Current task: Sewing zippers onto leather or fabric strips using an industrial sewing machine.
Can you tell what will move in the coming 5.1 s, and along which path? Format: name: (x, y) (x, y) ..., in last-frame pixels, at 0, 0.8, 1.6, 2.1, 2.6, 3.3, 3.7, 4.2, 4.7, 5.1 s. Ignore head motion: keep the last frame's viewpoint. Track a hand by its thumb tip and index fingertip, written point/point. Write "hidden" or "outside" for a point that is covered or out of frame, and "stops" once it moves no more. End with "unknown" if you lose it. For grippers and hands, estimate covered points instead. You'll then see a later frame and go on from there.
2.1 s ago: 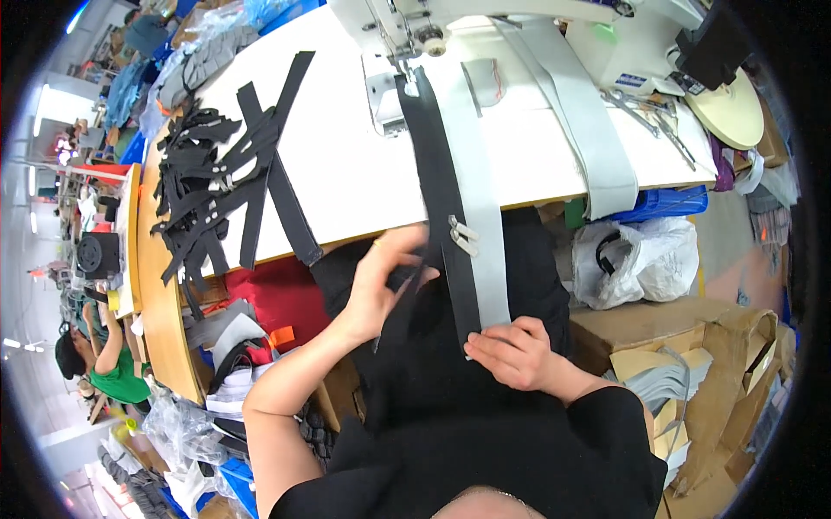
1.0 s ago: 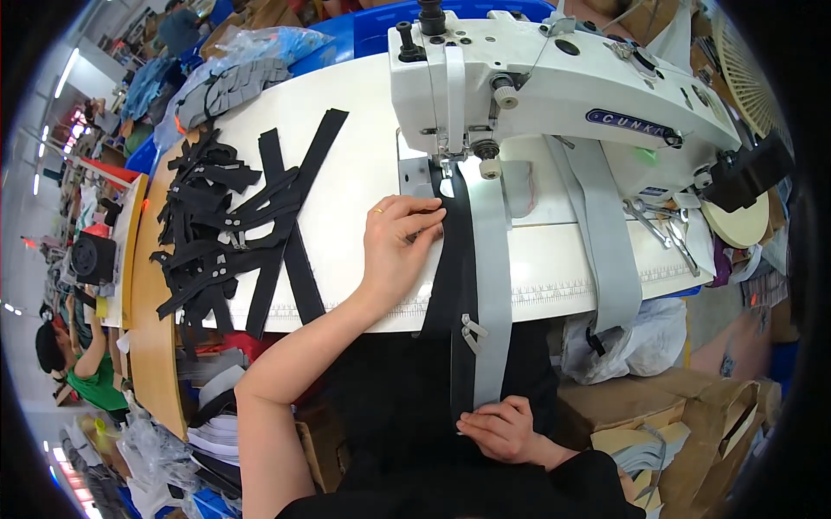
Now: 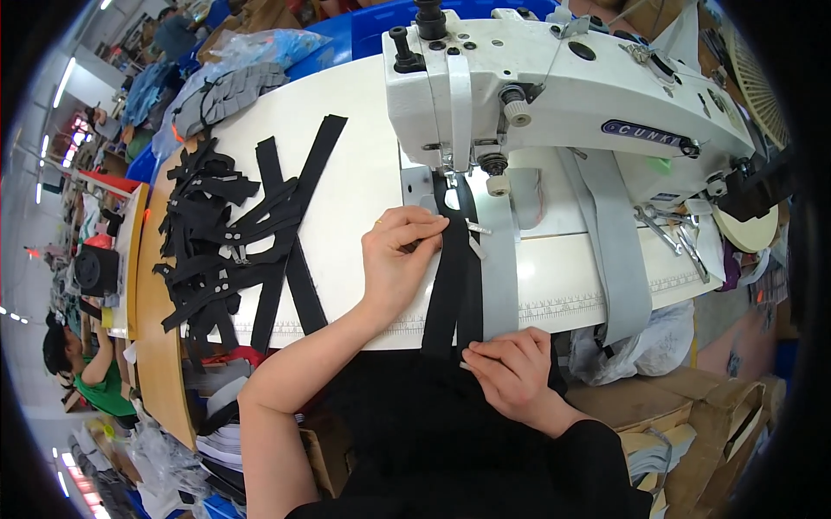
grey and black zipper panel: (473, 259) (472, 234) (470, 203) hidden hidden hidden hidden hidden hidden hidden
grey fabric strip: (618, 244) (618, 244) (618, 244) (618, 244) (613, 236) (489, 322) (481, 309) (482, 309) (425, 337) (430, 395)
black zipper with metal sliders: hidden hidden hidden hidden hidden hidden hidden (239, 225) (311, 273) (360, 299)
left hand: (434, 239)/(446, 220) (444, 243)/(455, 219) (450, 241)/(456, 222) (452, 240)/(457, 226) (446, 237)/(451, 220) (494, 292)/(494, 282) (412, 257)/(418, 244) (249, 206)/(248, 202) (405, 303)/(409, 300) (310, 253)/(347, 254)
right hand: (474, 363)/(471, 354) (475, 305)/(473, 293) (496, 276)/(479, 258) (503, 275)/(492, 262) (623, 244)/(630, 245) (520, 358)/(531, 331) (508, 265)/(512, 251) (503, 276)/(510, 272) (441, 309)/(435, 298) (477, 395)/(452, 392)

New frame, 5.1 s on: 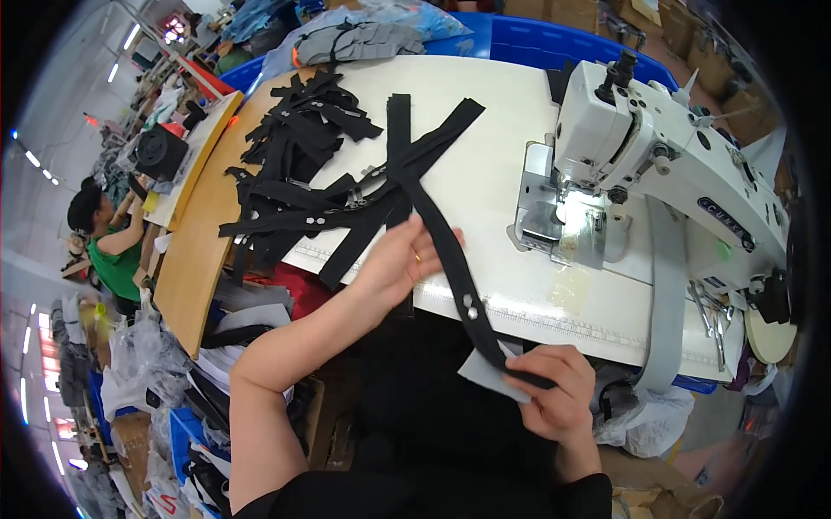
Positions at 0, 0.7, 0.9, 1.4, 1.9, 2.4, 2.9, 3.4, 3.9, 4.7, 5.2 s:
grey fabric strip: (493, 372) (506, 406) (551, 371) (571, 358) (569, 365) (577, 371) (593, 353) (589, 336) (579, 311) (581, 301) (575, 304)
black zipper with metal sliders: (454, 266) (473, 340) (481, 363) (523, 396) (530, 361) (547, 355) (561, 342) (561, 325) (553, 304) (561, 291) (554, 288)
left hand: (415, 209)/(447, 224) (467, 213)/(489, 204) (506, 287)/(541, 266) (521, 377)/(552, 374) (540, 346)/(538, 330) (557, 328)/(555, 319) (568, 314)/(569, 303) (565, 297)/(567, 289) (540, 305)/(552, 289) (540, 291)/(555, 276) (518, 197)/(536, 187)
right hand: (526, 389)/(511, 377) (511, 439)/(511, 432) (572, 363)/(575, 359) (581, 340)/(584, 333) (568, 354)/(574, 342) (576, 346)/(591, 342) (590, 321)/(601, 325) (591, 296)/(594, 289) (568, 245)/(576, 248) (571, 211)/(578, 214) (569, 213)/(579, 215)

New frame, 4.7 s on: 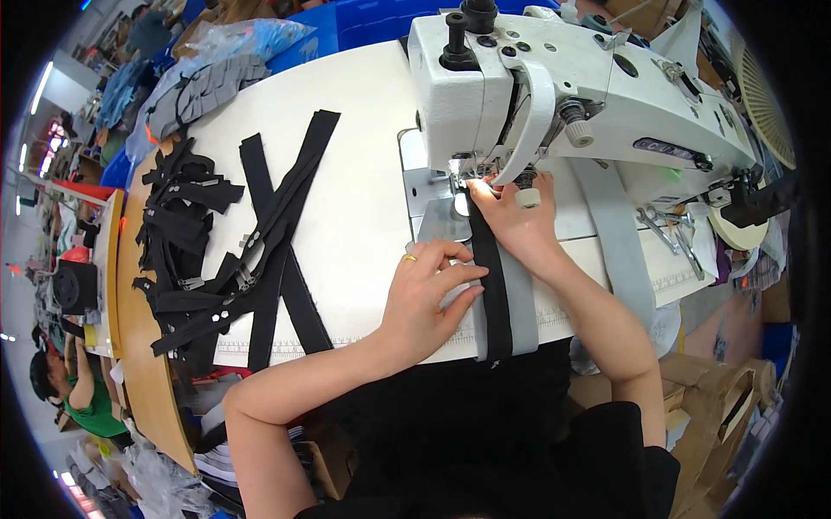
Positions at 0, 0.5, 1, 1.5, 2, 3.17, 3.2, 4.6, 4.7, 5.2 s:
grey fabric strip: (519, 296) (515, 290) (522, 287) (521, 258) (516, 268) stops
black fabric strip: (286, 208) (286, 208) (286, 208) (286, 221) (327, 232) (369, 268) (378, 268) (472, 297) (473, 300) (472, 272)
stack of black fabric strips: (280, 253) (280, 253) (280, 253) (280, 253) (339, 263) (329, 258) stops
left hand: (471, 294)/(481, 274) (410, 200)/(427, 178) (430, 125)/(422, 92) (285, 226)/(267, 231) (344, 298)/(324, 265) (351, 263)/(364, 253) (364, 263)/(378, 252) (480, 306)/(486, 273) (477, 303)/(482, 277) (463, 244)/(458, 237)
right hand: (476, 187)/(485, 187) (475, 189)/(488, 187) (473, 184)/(487, 191) (507, 190)/(529, 160) (496, 296)/(512, 244) (401, 349)/(400, 322) (404, 348)/(403, 326) (482, 317)/(486, 300) (478, 319)/(481, 306) (473, 291)/(484, 285)

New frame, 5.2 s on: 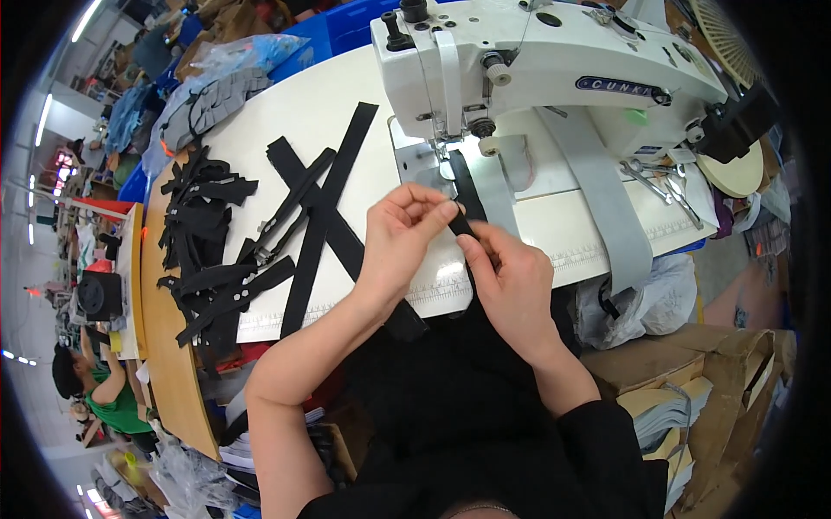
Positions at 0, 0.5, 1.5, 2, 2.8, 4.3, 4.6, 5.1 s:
grey fabric strip: (497, 208) (497, 208) (497, 208) (517, 268) (517, 273) (519, 281) (506, 239) (506, 239)
black zipper with metal sliders: (470, 197) (470, 197) (470, 197) (493, 264) (489, 266) (491, 268) (484, 242) (478, 243)
black fabric strip: (462, 231) (458, 218) (466, 255) (464, 259) (455, 252) (457, 258) (455, 250) (425, 269)
left hand: (448, 204)/(444, 199) (432, 212)/(438, 192) (438, 221)/(441, 185) (433, 202)/(438, 185) (430, 166)/(421, 156) (452, 220)/(435, 182) (448, 244)/(426, 226) (403, 267)/(428, 259)
right hand: (462, 245)/(472, 240) (453, 213)/(470, 205) (456, 200)/(467, 200) (478, 215)/(462, 194) (478, 220)/(456, 197) (480, 219)/(469, 203) (506, 289)/(512, 279) (490, 326)/(501, 317)

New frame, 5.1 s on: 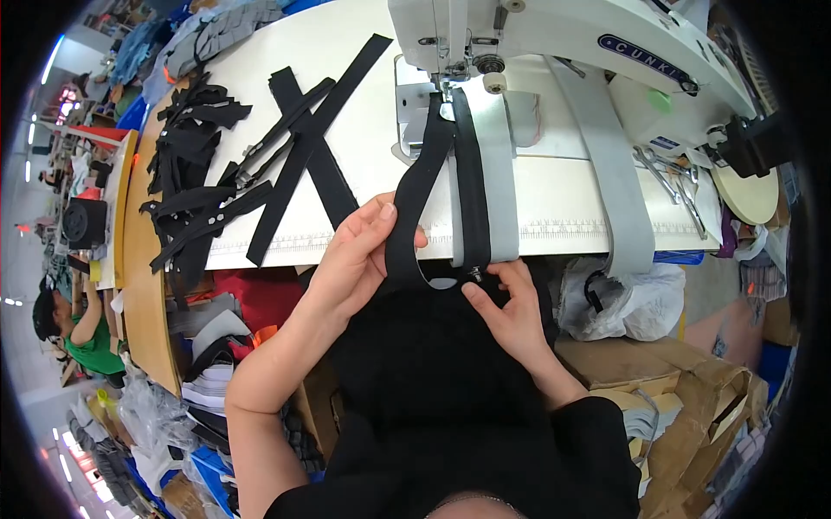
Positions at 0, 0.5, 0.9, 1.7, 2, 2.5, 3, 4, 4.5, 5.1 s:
grey fabric strip: (501, 195) (501, 195) (501, 195) (498, 274) (501, 275) (499, 251) (495, 225) (498, 211) (497, 199) (495, 170)
black zipper with metal sliders: (473, 195) (471, 209) (471, 221) (468, 281) (470, 280) (462, 256) (464, 243) (467, 226) (466, 207) (467, 175)
black fabric strip: (410, 208) (426, 243) (437, 224) (440, 274) (440, 275) (424, 227) (449, 199) (447, 194) (440, 198) (442, 181)
left hand: (387, 201)/(415, 198) (414, 298)/(428, 278) (457, 293)/(449, 280) (470, 356)/(465, 354) (469, 356)/(460, 356) (428, 223)/(408, 153) (430, 161)/(447, 145) (436, 155)/(447, 134) stops
right hand: (471, 285)/(484, 278) (467, 302)/(480, 310) (465, 315)/(469, 315) (463, 396)/(481, 376) (477, 390)/(472, 380) (473, 394)/(468, 386) (470, 390)/(463, 382) (466, 364)/(457, 354) (462, 323)/(458, 311) (462, 261)/(463, 246)

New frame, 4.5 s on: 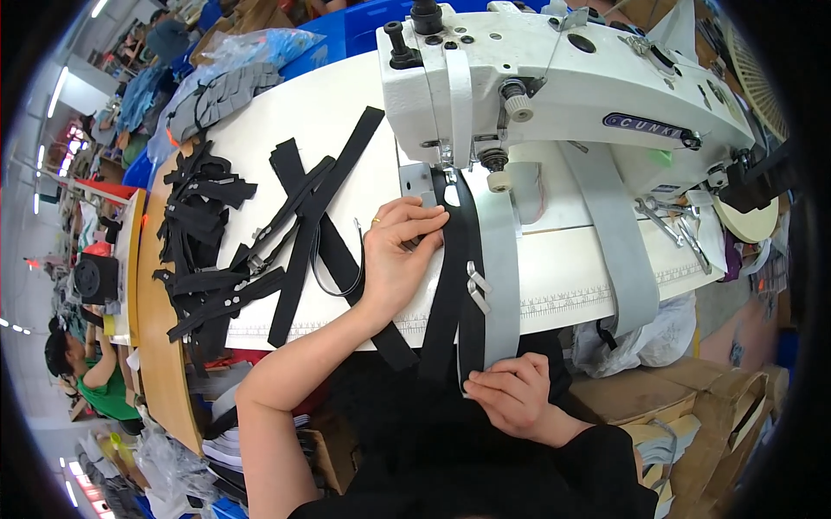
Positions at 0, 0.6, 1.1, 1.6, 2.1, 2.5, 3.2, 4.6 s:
grey fabric strip: (501, 279) (498, 249) (500, 235) (499, 224) (494, 209) (487, 190) hidden hidden
black zipper with metal sliders: (473, 285) (471, 256) (473, 242) (472, 230) (467, 210) (465, 191) hidden hidden
black fabric strip: (447, 279) (448, 262) (452, 252) (452, 243) (451, 218) (442, 188) hidden hidden
grey fabric strip: (618, 234) (618, 234) (618, 234) (618, 234) (618, 234) (618, 234) (611, 221) (491, 328)
left hand: (437, 237)/(446, 216) (434, 237)/(450, 211) (441, 238)/(451, 214) (439, 239)/(452, 217) (438, 238)/(450, 215) (449, 237)/(451, 218) (450, 235)/(447, 221) (322, 193)/(311, 190)
right hand: (474, 393)/(470, 384) (471, 339)/(471, 327) (474, 311)/(477, 302) (472, 288)/(474, 280) (477, 270)/(473, 257) (493, 270)/(478, 255) (626, 220)/(631, 225) (527, 279)/(537, 281)

